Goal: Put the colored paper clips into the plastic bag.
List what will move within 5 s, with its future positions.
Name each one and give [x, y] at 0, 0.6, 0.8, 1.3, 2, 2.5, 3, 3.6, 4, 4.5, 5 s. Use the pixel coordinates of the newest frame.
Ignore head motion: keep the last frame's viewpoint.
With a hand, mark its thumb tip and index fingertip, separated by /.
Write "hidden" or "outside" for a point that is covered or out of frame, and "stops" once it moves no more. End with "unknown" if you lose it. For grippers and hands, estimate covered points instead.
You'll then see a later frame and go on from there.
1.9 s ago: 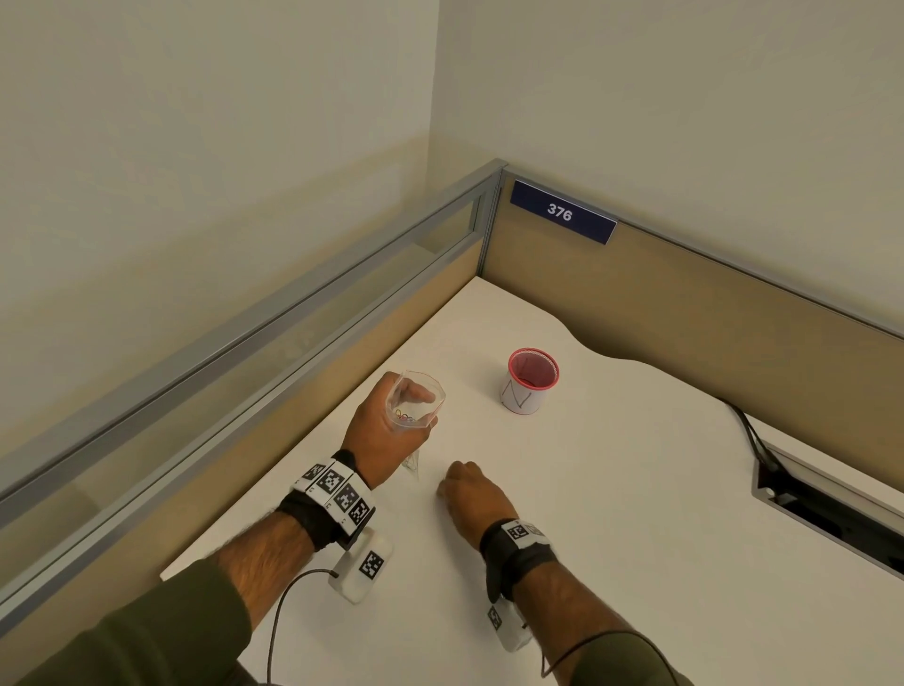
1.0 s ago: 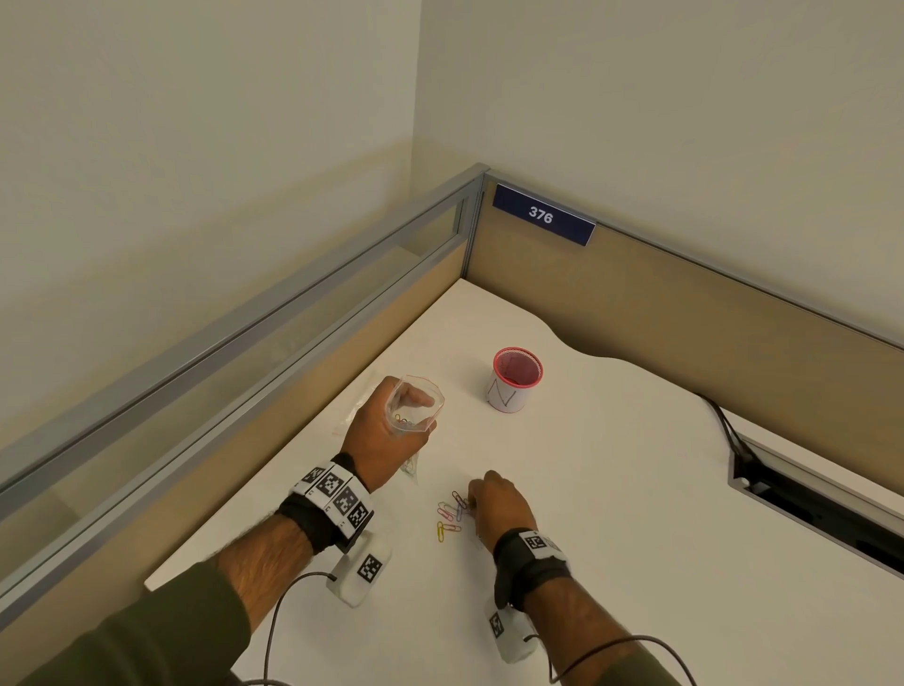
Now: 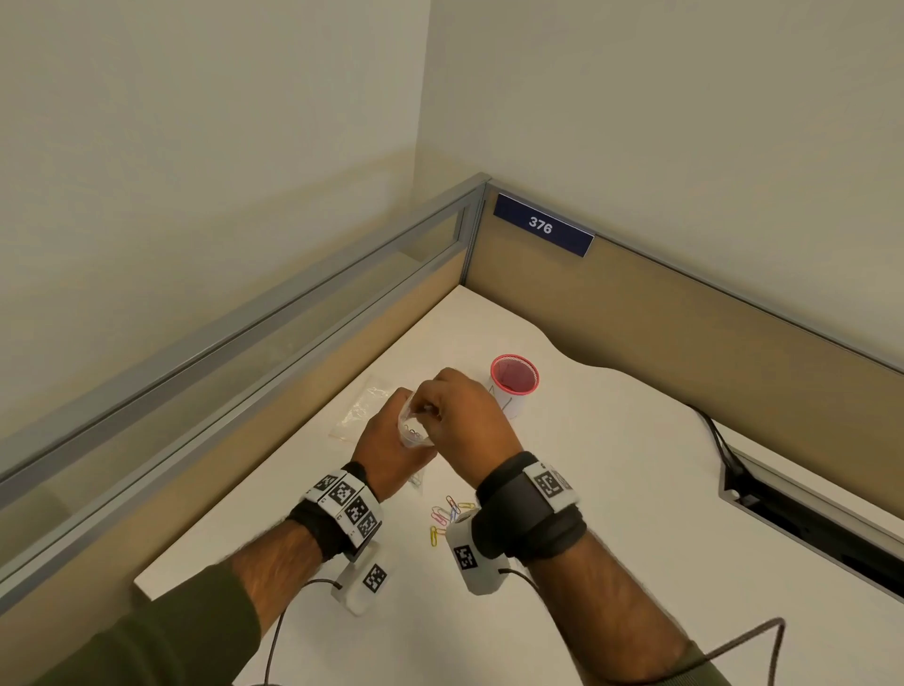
clear plastic zip bag: [414, 431] [399, 430] [391, 426] [401, 425] [405, 427] [411, 423] [419, 427] [416, 427] [411, 426] stops
bunch of mostly yellow paper clips: [439, 532] [439, 532] [439, 532] [449, 525] [463, 515] [475, 504] [443, 389] hidden hidden hidden hidden
left hand: [436, 439]/[427, 406] [418, 435]/[407, 412] [410, 431]/[401, 408] [418, 431]/[407, 409] [423, 431]/[411, 409] [428, 427]/[417, 406] [438, 432]/[426, 409] [432, 432]/[421, 412] [428, 430]/[419, 410] stops
right hand: [419, 413]/[410, 406] [499, 477]/[488, 464] [482, 505]/[470, 486] [434, 530]/[432, 523] [466, 515]/[471, 511] [487, 503]/[480, 503] [448, 391]/[441, 386] [483, 444]/[483, 431] [468, 541]/[481, 528] [443, 522]/[434, 498] [473, 539]/[466, 502]

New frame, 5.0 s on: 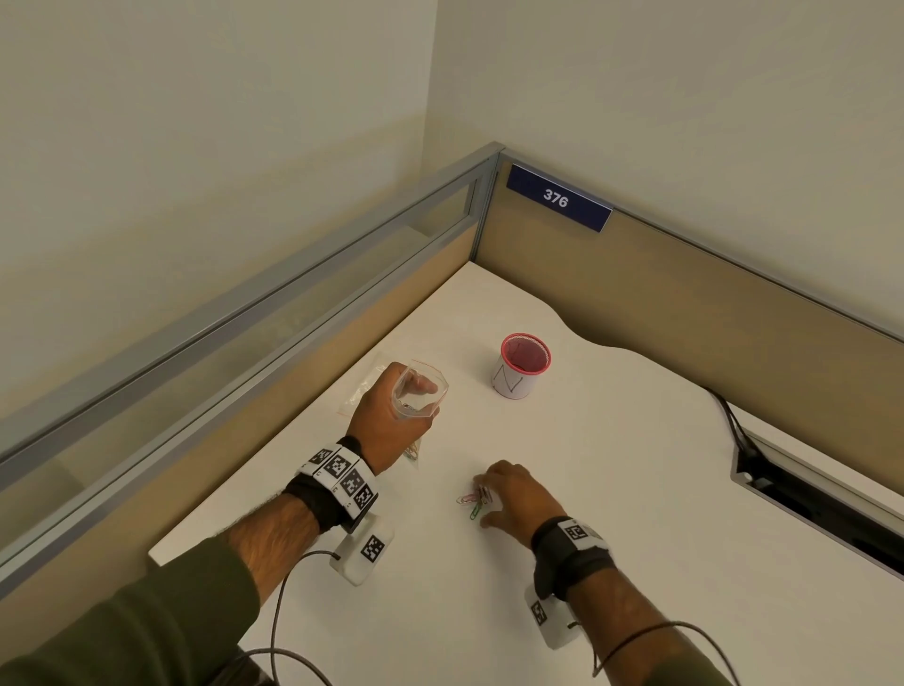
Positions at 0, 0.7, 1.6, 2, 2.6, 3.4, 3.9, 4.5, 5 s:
bunch of green paper clips: [476, 511] [471, 492] [441, 365] hidden hidden hidden hidden hidden hidden
bunch of mostly blue paper clips: [465, 485] [465, 485] [465, 485] [465, 485] [464, 483] [485, 480] [451, 367] hidden hidden
left hand: [432, 407]/[423, 387] [435, 405]/[424, 385] [454, 412]/[443, 388] [451, 410]/[442, 389] [439, 409]/[429, 386] [438, 407]/[429, 385] [459, 411]/[445, 385] [439, 404]/[428, 383] [434, 405]/[424, 383]
right hand: [482, 518]/[475, 481] [482, 488]/[477, 490] [449, 367]/[446, 360] [503, 376]/[496, 371] [462, 488]/[470, 485] [485, 486]/[486, 485] [448, 369]/[449, 369] [464, 488]/[460, 477] [468, 488]/[469, 486]

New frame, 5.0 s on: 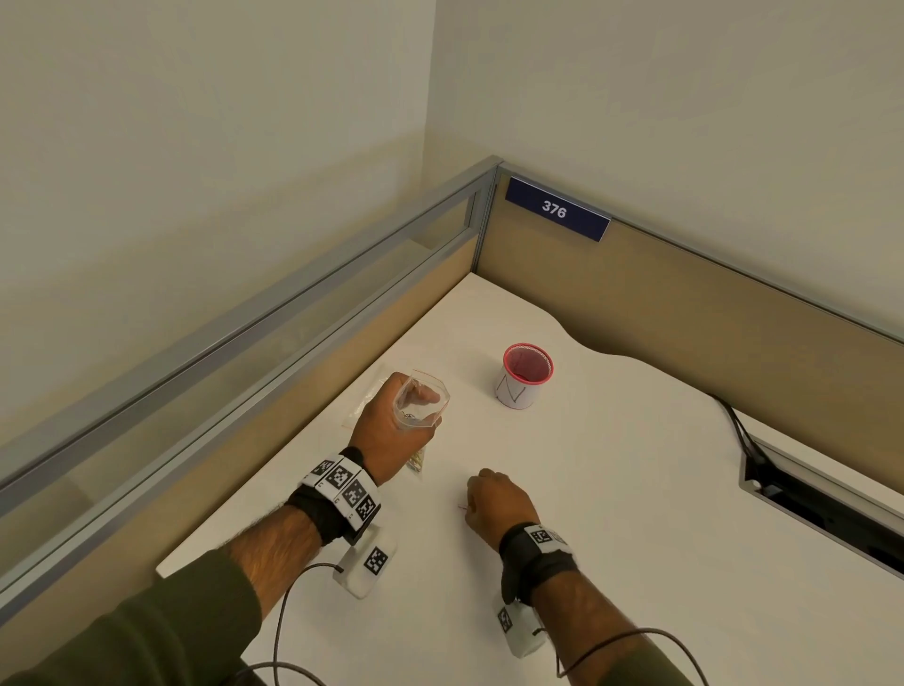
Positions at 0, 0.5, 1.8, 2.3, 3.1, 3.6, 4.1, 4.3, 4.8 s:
clear plastic zip bag: [418, 414] [428, 420] [424, 423] [446, 429] [425, 441] [423, 432] stops
pink paper clip: [466, 506] [443, 384] hidden hidden hidden hidden hidden hidden hidden
white paper clip: hidden hidden [498, 504] [457, 391] hidden hidden hidden hidden hidden
left hand: [436, 417]/[425, 395] [450, 424]/[438, 400] [444, 429]/[433, 406] [466, 438]/[456, 412] [444, 446]/[434, 417] [443, 438]/[432, 411] stops
right hand: [472, 500]/[473, 498] [445, 387]/[451, 389] [502, 507]/[500, 509] [465, 396]/[463, 394] [489, 541]/[498, 502] [478, 529]/[491, 519] [487, 517]/[489, 516] [490, 520]/[491, 524] [490, 517]/[495, 518]

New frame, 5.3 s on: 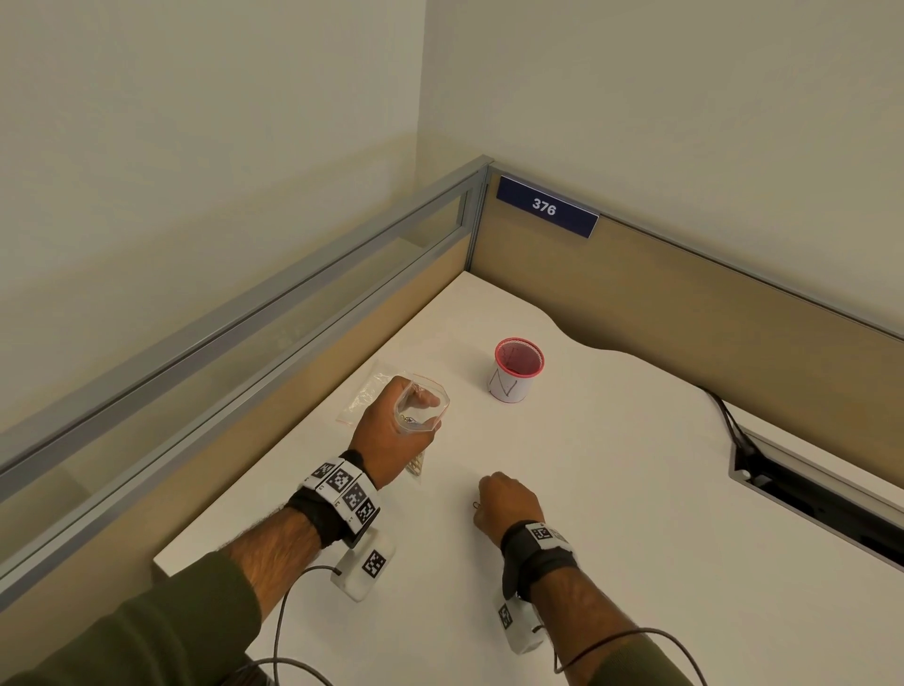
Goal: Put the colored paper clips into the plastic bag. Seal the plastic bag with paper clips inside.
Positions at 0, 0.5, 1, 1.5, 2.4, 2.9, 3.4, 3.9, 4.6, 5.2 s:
clear plastic zip bag: [420, 417] [428, 418] [427, 419] [418, 415] [415, 413] [422, 418] [434, 418] [435, 416] [434, 430] [445, 408]
red paper clip: [476, 505] [476, 505] [476, 505] [477, 502] [487, 481] [494, 466] [447, 399] hidden hidden hidden
left hand: [438, 421]/[428, 399] [446, 423]/[427, 409] [444, 426]/[437, 404] [437, 421]/[428, 398] [432, 418]/[423, 397] [440, 423]/[431, 401] [456, 425]/[444, 397] [466, 429]/[446, 394] [435, 405]/[415, 398] [429, 376]/[430, 376]
right hand: [485, 501]/[488, 497] [452, 384]/[451, 384] [492, 480]/[491, 480] [476, 510]/[487, 497] [475, 511]/[483, 498] [497, 473]/[483, 459] [455, 393]/[454, 389] [453, 423]/[448, 423] [487, 404]/[478, 393] [488, 390]/[485, 395]

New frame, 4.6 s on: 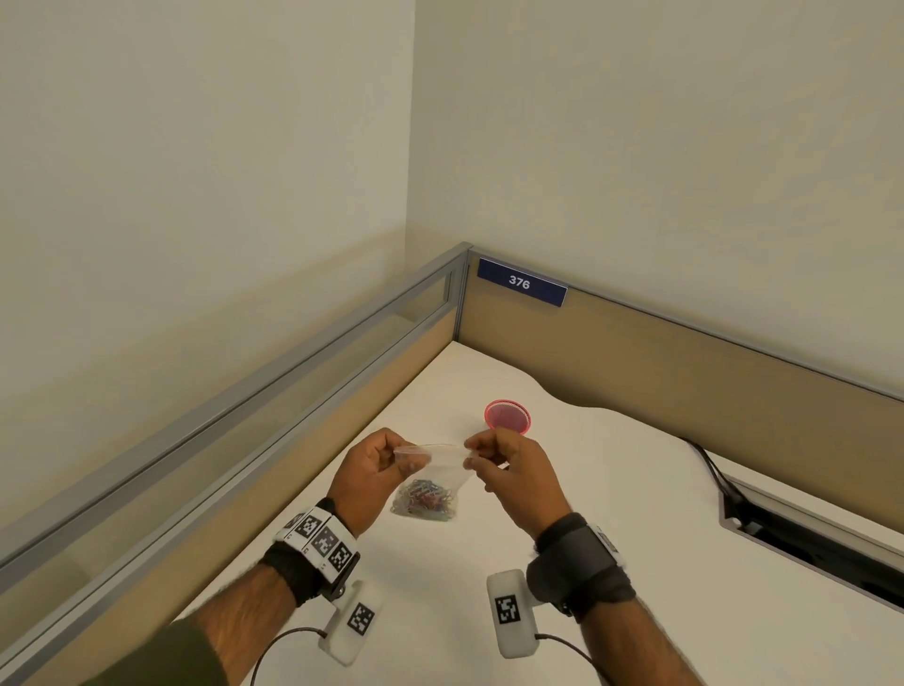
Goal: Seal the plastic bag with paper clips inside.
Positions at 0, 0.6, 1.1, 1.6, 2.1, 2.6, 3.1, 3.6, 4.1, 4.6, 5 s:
clear plastic zip bag: [429, 485] [438, 465] [451, 483] [446, 479] [448, 480] [450, 481] [446, 483] [450, 477] [434, 469] [434, 466] [430, 473]
left hand: [429, 461]/[411, 457] [423, 435]/[423, 435] [453, 455]/[452, 449] [449, 456]/[449, 451] [452, 457]/[452, 453] [457, 458]/[454, 453] [449, 457]/[452, 454] [412, 449]/[412, 447] [422, 432]/[420, 435] [418, 440]/[421, 433] [426, 442]/[421, 440]
right hand: [476, 458]/[468, 448] [476, 445]/[474, 450] [467, 447]/[464, 450] [468, 450]/[464, 451] [466, 453]/[464, 454] [464, 453]/[463, 456] [465, 453]/[466, 456] [479, 453]/[480, 455] [457, 454]/[458, 447] [452, 445]/[451, 445] [441, 445]/[443, 449]

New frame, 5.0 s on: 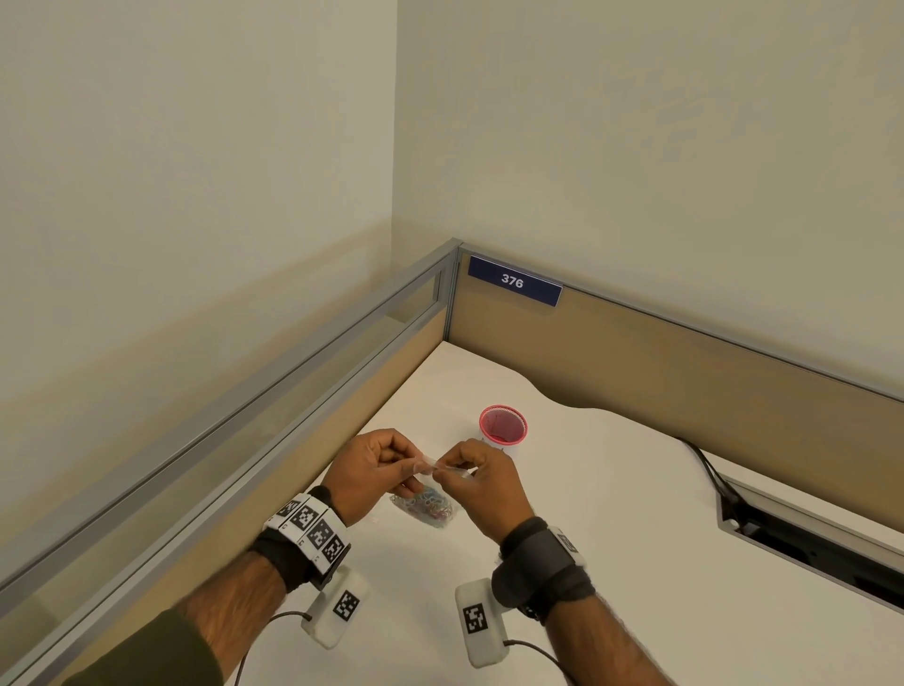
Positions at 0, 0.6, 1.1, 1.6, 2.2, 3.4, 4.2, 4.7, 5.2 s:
clear plastic zip bag: [427, 496] [422, 500] [421, 493] [420, 489] [422, 473] [422, 450] [428, 477] stops
left hand: [421, 463]/[416, 460] [423, 465]/[422, 459] [417, 460]/[413, 458] [419, 456]/[414, 455] [396, 436]/[392, 436] [386, 426]/[384, 426] [437, 444]/[431, 440] [434, 449]/[429, 445] [433, 453]/[424, 452]
right hand: [438, 466]/[439, 470] [429, 460]/[433, 461] [434, 463]/[435, 465] [430, 457]/[429, 453] [455, 450]/[453, 448] [462, 436]/[461, 437] [447, 444]/[447, 446] [441, 445]/[442, 449] [446, 451]/[446, 452]

